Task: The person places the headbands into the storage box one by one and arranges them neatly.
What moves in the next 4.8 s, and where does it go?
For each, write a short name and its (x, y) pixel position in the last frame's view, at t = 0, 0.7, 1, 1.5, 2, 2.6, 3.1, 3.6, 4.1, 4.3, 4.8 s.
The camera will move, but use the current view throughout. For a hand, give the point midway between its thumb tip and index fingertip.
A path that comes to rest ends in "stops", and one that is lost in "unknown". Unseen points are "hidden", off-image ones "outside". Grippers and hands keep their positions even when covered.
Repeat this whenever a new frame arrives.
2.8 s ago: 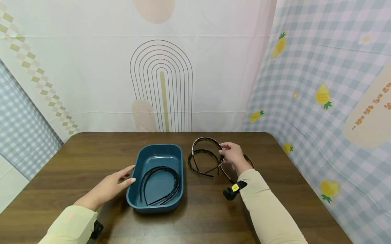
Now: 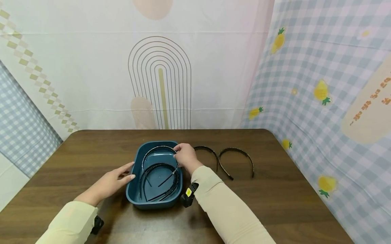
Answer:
black headband with silver trim: (160, 165) (156, 170) (155, 173) (155, 177) (157, 180) stops
right hand: (175, 153) (169, 157) (167, 159) (167, 161) (169, 159) (177, 151) (192, 145) (203, 145) (215, 145) (219, 145) (228, 145)

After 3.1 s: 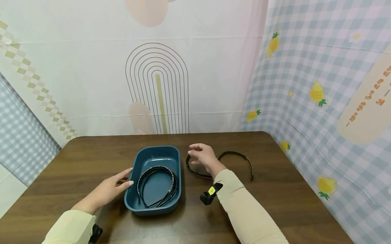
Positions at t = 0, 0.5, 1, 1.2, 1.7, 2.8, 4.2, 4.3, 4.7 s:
right hand: (190, 149) (201, 148) (213, 149) (217, 148) (226, 148) (238, 150) (244, 155) stops

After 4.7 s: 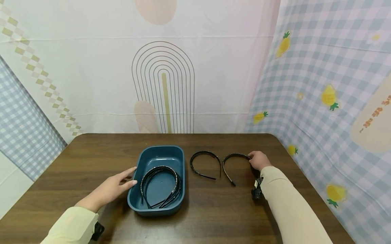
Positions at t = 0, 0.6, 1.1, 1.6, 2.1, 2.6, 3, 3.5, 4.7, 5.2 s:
black headband with gold trim: (239, 168) (240, 168) (241, 167) (241, 164) (240, 162) (237, 161) (232, 160) (220, 160) (197, 158) (186, 159)
right hand: (251, 159) (252, 160) (254, 159) (256, 158) (254, 156) (251, 155) (246, 155) (234, 154) (213, 150) (202, 152)

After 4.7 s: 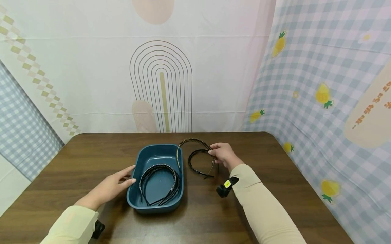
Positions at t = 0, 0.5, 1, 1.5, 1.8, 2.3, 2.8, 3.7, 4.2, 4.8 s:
black headband with gold trim: (195, 157) (184, 158) (175, 160) (169, 163) (166, 165) (162, 170) (159, 174) (159, 177) (159, 182) (159, 183)
right hand: (210, 149) (200, 150) (192, 151) (186, 153) (184, 155) (179, 157) (175, 160) (173, 162) (174, 160) (180, 156)

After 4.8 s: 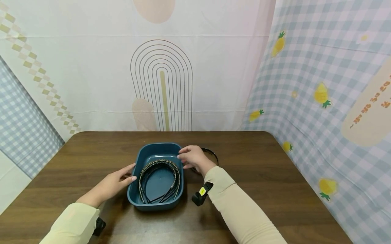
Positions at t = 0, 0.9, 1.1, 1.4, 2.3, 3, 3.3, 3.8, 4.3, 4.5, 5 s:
right hand: (180, 154) (191, 153) (195, 153) (200, 153) (212, 152) stops

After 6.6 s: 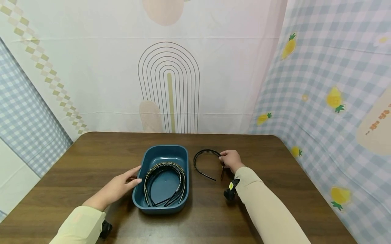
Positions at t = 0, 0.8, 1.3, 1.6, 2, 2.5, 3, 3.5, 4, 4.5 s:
black toothed headband: (208, 164) (210, 162) (211, 160) (210, 159) (210, 157) (206, 157) (199, 156) (190, 156) (182, 157) (176, 158)
right hand: (221, 156) (223, 154) (224, 153) (224, 151) (224, 149) (220, 148) (213, 148) (205, 149) (198, 150) (192, 150)

